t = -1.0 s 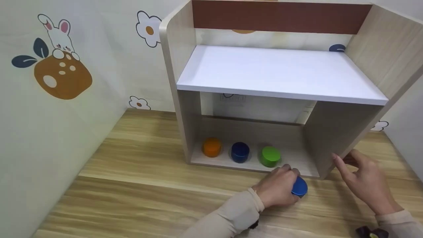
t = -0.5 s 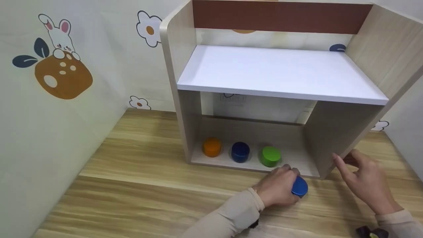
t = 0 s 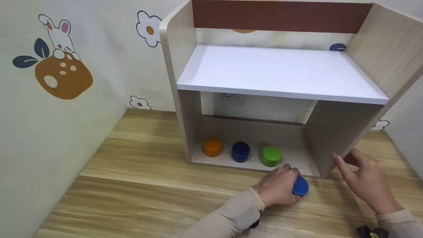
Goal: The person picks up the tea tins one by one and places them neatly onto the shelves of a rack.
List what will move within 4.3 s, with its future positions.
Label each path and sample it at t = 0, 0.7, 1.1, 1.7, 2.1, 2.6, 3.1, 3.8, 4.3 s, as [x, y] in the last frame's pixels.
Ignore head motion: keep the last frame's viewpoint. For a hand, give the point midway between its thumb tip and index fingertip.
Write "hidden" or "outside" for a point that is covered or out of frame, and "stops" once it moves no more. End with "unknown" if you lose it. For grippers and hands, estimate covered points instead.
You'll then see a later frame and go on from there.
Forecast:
blue round tea tin: [299, 187] [298, 176] [300, 169] [305, 162] [305, 161] stops
left hand: [296, 191] [295, 178] [298, 173] [302, 167] [302, 167] [302, 166] [301, 163] [302, 160] [299, 156]

